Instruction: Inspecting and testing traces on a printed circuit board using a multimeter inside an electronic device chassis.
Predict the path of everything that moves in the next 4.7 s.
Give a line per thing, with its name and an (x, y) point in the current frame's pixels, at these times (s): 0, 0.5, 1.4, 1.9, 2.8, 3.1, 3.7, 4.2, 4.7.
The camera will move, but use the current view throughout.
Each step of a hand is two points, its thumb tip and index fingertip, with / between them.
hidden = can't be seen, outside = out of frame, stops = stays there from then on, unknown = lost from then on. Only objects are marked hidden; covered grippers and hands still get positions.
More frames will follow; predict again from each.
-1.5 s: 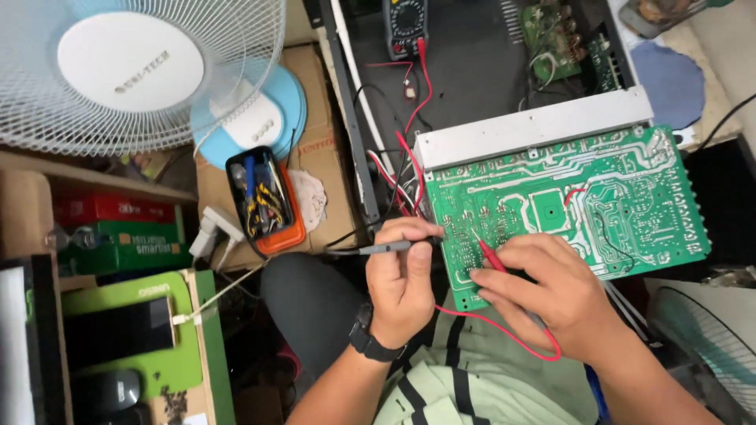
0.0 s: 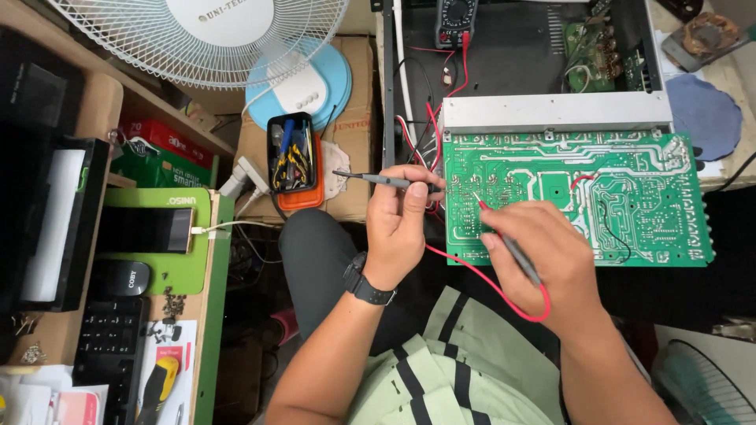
red-tipped multimeter probe: (510, 244) (510, 256) (494, 232) (495, 233) (495, 230) (497, 225) (499, 229) (497, 229) (491, 231)
black-tipped multimeter probe: (396, 182) (396, 184) (398, 186) (401, 185) (407, 187) stops
left hand: (416, 183)/(423, 179) (417, 186)/(422, 182) (416, 187)/(425, 183) (422, 185)/(428, 180) (429, 183)/(432, 183) stops
right hand: (490, 233)/(481, 221) (487, 257)/(481, 237) (475, 227)/(477, 211) stops

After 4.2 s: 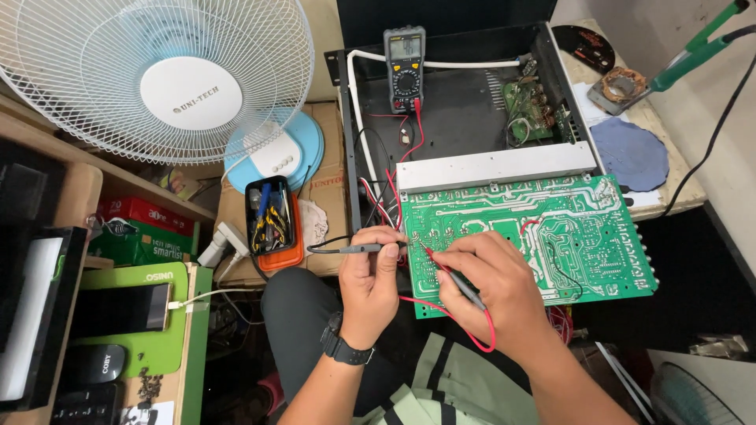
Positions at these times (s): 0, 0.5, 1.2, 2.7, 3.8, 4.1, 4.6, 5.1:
red-tipped multimeter probe: (456, 279) (451, 281) (449, 283) (488, 278) stops
black-tipped multimeter probe: (372, 248) (370, 248) (370, 245) (395, 246) (401, 251) stops
left hand: (389, 246)/(395, 245) (388, 246)/(394, 243) (388, 239)/(391, 240) (424, 243)/(422, 239) (431, 244)/(432, 242) stops
right hand: (441, 271)/(435, 259) (439, 273)/(435, 261) (435, 275)/(431, 262) (471, 262)/(466, 256) (470, 263)/(464, 256) stops

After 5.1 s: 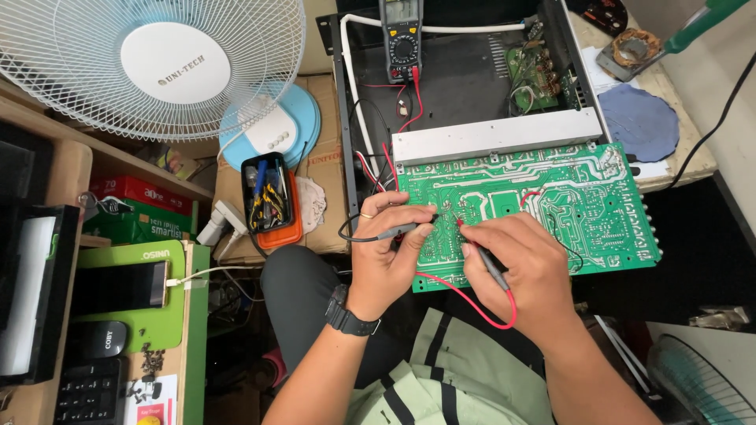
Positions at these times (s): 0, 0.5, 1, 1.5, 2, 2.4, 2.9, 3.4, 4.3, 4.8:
green circuit board with aluminium heatsink: (520, 203) (520, 203) (520, 203) (520, 203) (520, 203) (520, 203) (513, 204) (520, 194) (528, 123) (532, 100)
red-tipped multimeter probe: (486, 255) (484, 255) (482, 255) (485, 281) (362, 300) (366, 280) (376, 258) (369, 246) (397, 170) (400, 155)
black-tipped multimeter probe: (402, 229) (402, 229) (398, 227) (344, 225) (331, 291) (351, 286) (361, 248) (350, 231) (386, 163) (390, 153)
left hand: (431, 223)/(431, 219) (431, 223)/(431, 219) (428, 222)/(428, 218) (337, 214)/(357, 225) (344, 288)/(369, 278) (354, 285)/(382, 272) (373, 249)/(394, 247) (359, 234)/(378, 239) (411, 159)/(410, 128) (418, 151)/(412, 115)
right hand: (470, 242)/(461, 237) (469, 242)/(461, 238) (470, 243)/(461, 238) (463, 279)/(456, 268) (376, 317)/(346, 294) (415, 336)/(403, 312) (480, 282)/(486, 270) (493, 267)/(495, 252) (535, 96)/(533, 111) (512, 61)/(516, 67)

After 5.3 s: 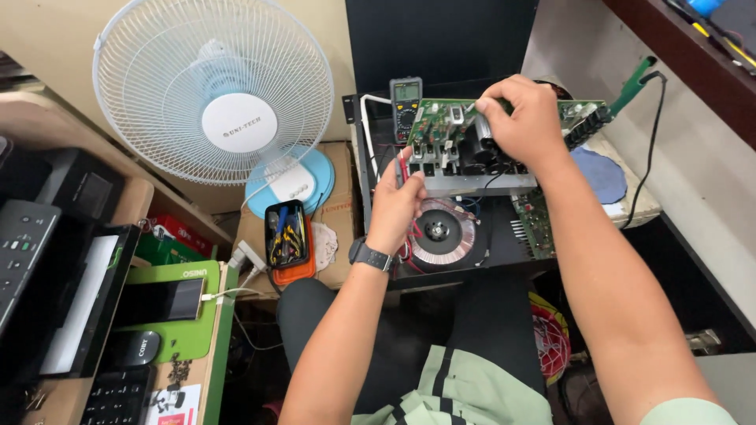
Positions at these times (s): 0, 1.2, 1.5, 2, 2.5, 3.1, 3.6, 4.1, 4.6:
green circuit board with aluminium heatsink: (499, 142) (491, 143) (490, 142) (491, 141) (494, 140) (492, 142) (491, 142) (490, 150) (500, 163)
black-tipped multimeter probe: (399, 177) (402, 178) (401, 178) (402, 176) (403, 175) (403, 176) (400, 176) (389, 178) (383, 176)
left hand: (419, 174)/(411, 146) (421, 181)/(402, 150) (421, 180)/(401, 152) (422, 182)/(401, 151) (423, 182)/(402, 151) (423, 183)/(401, 152) (419, 181)/(401, 152) (410, 179)/(405, 157) (405, 180)/(404, 164)
right hand: (482, 101)/(481, 106) (466, 96)/(468, 102) (465, 97)/(465, 104) (462, 95)/(465, 102) (464, 93)/(468, 99) (462, 95)/(466, 102) (460, 97)/(466, 104) (465, 111)/(470, 117) (469, 136)/(472, 143)

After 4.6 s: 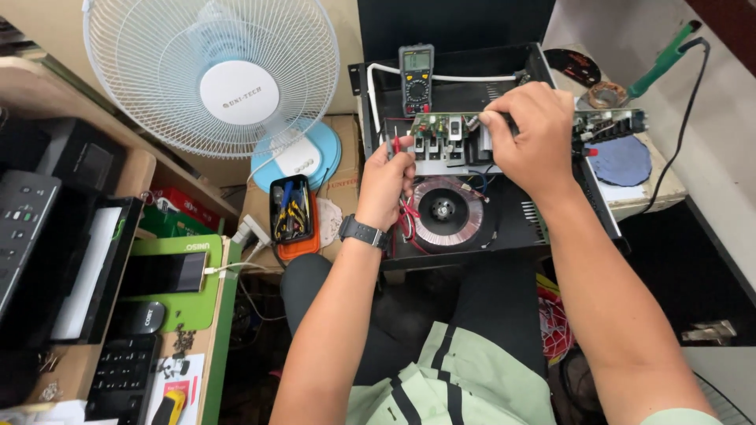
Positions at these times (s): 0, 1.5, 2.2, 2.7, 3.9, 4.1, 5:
green circuit board with aluminium heatsink: (514, 139) (507, 191) stops
red-tipped multimeter probe: (398, 155) (396, 211) (400, 215) (405, 224) (390, 215) (396, 210) (446, 210)
black-tipped multimeter probe: (389, 151) (387, 208) (392, 212) (396, 222) (380, 204) (383, 205) (380, 211)
left hand: (411, 156)/(411, 139) (413, 210)/(415, 198) (415, 219)/(414, 202) (414, 233)/(420, 219) (393, 204)/(404, 196) (396, 200)/(405, 194) (392, 189)/(422, 201)
right hand: (481, 108)/(484, 116) (471, 241)/(472, 237) (487, 210)/(465, 196) (489, 211)/(459, 198) (465, 210)/(458, 199) (463, 209)/(458, 198) (449, 226)/(447, 223)

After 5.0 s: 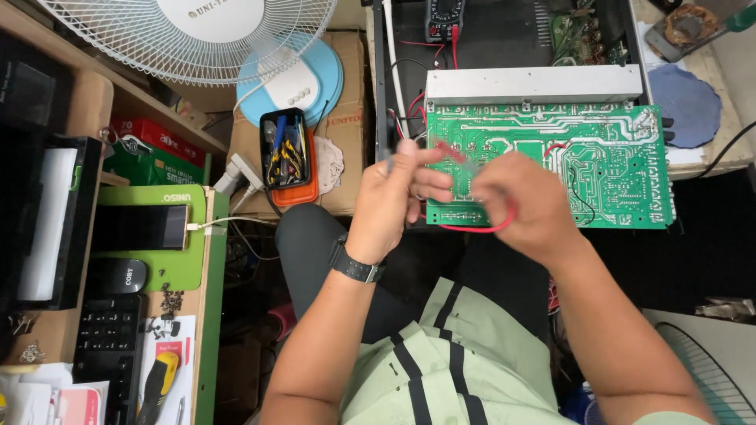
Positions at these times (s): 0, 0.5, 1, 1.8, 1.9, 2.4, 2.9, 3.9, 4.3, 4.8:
red-tipped multimeter probe: (472, 171) (498, 176) (486, 186) (484, 183) stops
black-tipped multimeter probe: (391, 168) (370, 156) (386, 156) (394, 165) (394, 165) (396, 164) (395, 163) (398, 166) stops
left hand: (407, 141)/(443, 156) (331, 129)/(394, 125) (415, 150)/(409, 138) (417, 158)/(416, 153) (417, 157)/(417, 153) (417, 157)/(417, 152) (415, 157)/(416, 151) (419, 158)/(421, 154) stops
right hand: (474, 191)/(471, 187) (481, 172)/(478, 158) (471, 179)/(466, 168) (471, 179)/(465, 174) stops

